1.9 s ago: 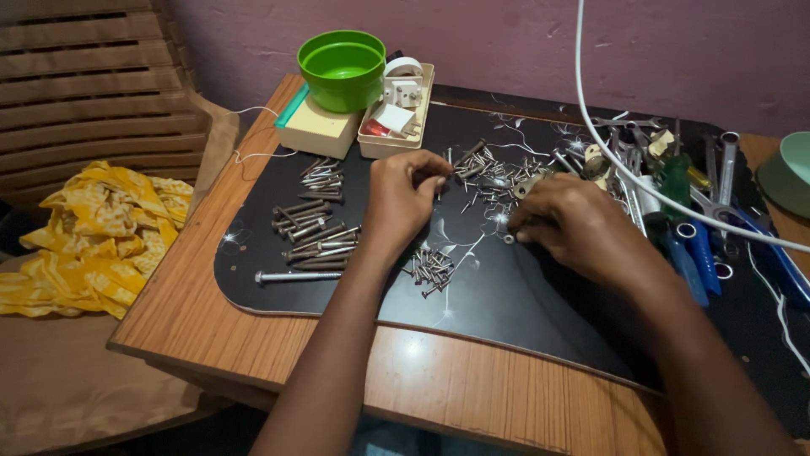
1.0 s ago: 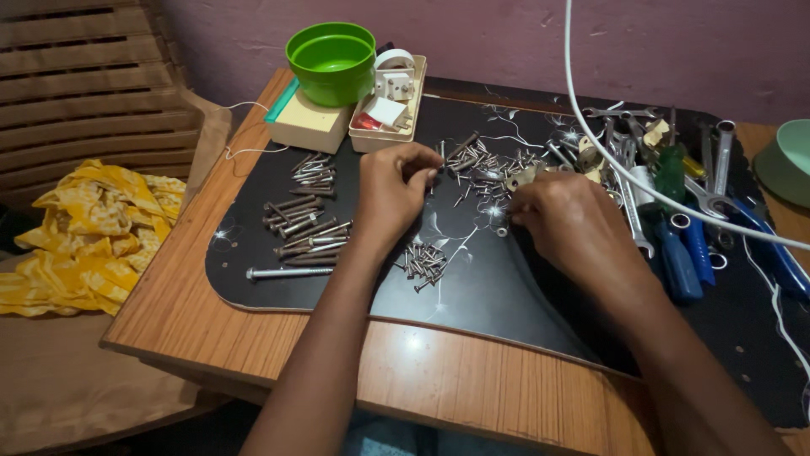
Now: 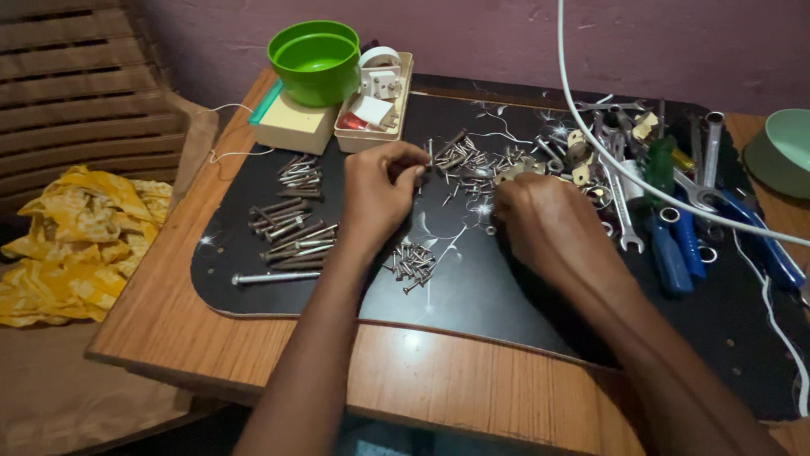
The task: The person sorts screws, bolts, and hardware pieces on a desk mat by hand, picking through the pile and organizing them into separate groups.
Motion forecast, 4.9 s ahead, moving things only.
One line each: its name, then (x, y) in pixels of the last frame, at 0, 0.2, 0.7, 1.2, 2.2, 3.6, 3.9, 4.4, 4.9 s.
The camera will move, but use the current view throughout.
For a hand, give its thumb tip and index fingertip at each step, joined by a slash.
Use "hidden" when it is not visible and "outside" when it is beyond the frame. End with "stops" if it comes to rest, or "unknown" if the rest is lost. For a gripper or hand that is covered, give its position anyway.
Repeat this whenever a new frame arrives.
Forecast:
bunch of small screws: (416, 181) (419, 178) (463, 188) (459, 183) (417, 167) (454, 197) (450, 194) (411, 155) (410, 158)
left hand: (420, 167)/(426, 157) (421, 165)/(427, 154) (467, 188)/(470, 172) (466, 178)/(475, 163) (414, 153)/(418, 147) (459, 186)/(464, 178) (454, 179)/(460, 167) (413, 147)/(416, 136) (417, 150)/(418, 135)
right hand: (511, 206)/(502, 210) (504, 201)/(497, 196) (486, 177)/(485, 169) (480, 179)/(479, 174) (452, 229)/(455, 212) (470, 197)/(475, 183) (480, 188)/(474, 175) (454, 223)/(453, 207) (437, 244)/(432, 231)

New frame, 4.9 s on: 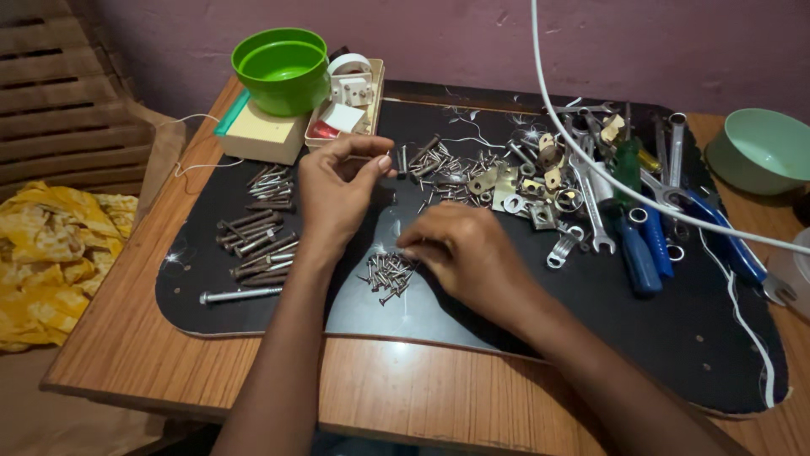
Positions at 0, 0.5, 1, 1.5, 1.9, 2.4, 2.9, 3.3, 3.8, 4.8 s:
bunch of small screws: (381, 166) (390, 172) (399, 184) (380, 207) (354, 263) (359, 267) (357, 252) (402, 238) (427, 235) hidden
left hand: (388, 158)/(388, 142) (394, 164)/(396, 146) (404, 182)/(407, 170) (385, 205)/(389, 196) (363, 264)/(363, 253) (372, 270)/(376, 257) (370, 244)/(382, 233) (417, 237)/(421, 223) (452, 230)/(445, 220) (358, 253)/(361, 251)
right hand: (407, 254)/(403, 241) (427, 237)/(412, 228) (438, 216)/(424, 203) (481, 205)/(476, 195) (479, 230)/(472, 224) (473, 239)/(478, 236) (470, 235)/(477, 236) (474, 221)/(476, 223) (459, 221)/(459, 217) (453, 232)/(438, 221)

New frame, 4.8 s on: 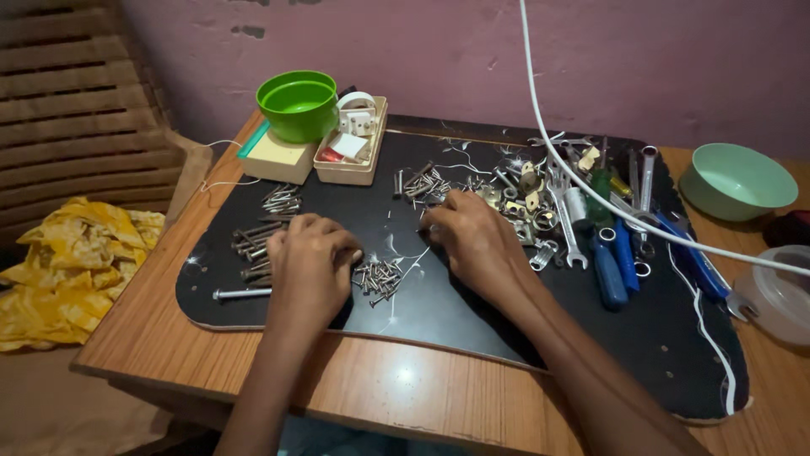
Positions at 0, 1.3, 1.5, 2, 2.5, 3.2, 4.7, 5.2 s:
left hand: (354, 254)/(357, 253) (377, 227)/(384, 222) (384, 226)/(392, 220) (382, 230)/(394, 227) (411, 228)/(409, 214) (385, 231)/(383, 222) (331, 258)/(366, 255) (367, 210)/(378, 200)
right hand: (439, 238)/(426, 228) (425, 243)/(404, 220) (424, 241)/(418, 232) (423, 237)/(425, 233) (423, 223)/(424, 209) (413, 236)/(400, 213) (403, 251)/(396, 236) (423, 229)/(420, 215)

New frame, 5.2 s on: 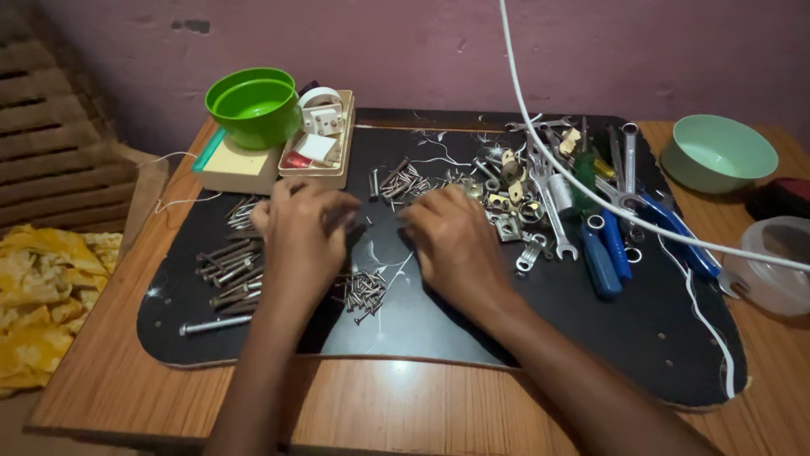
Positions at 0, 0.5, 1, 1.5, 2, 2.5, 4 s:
left hand: (345, 220)/(356, 208) (368, 201)/(370, 190) (379, 216)/(381, 206) (378, 220)/(382, 212) (384, 221)/(386, 212) (386, 232)/(384, 217) (378, 219)/(378, 208)
right hand: (406, 237)/(402, 222) (413, 226)/(412, 194) (418, 232)/(398, 207) (422, 225)/(405, 211) (423, 225)/(418, 221) (433, 204)/(423, 184) (424, 211)/(412, 196)

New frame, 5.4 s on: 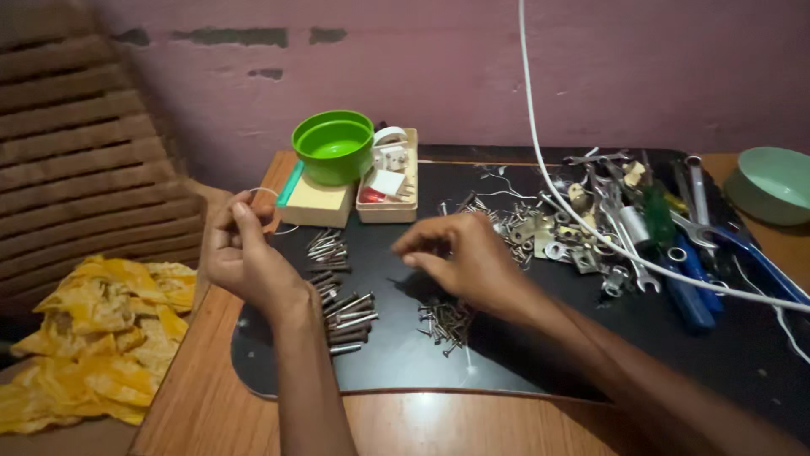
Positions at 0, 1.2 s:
left hand: (237, 205)/(250, 197) (257, 212)/(261, 201)
right hand: (411, 261)/(400, 251) (346, 240)/(334, 222)

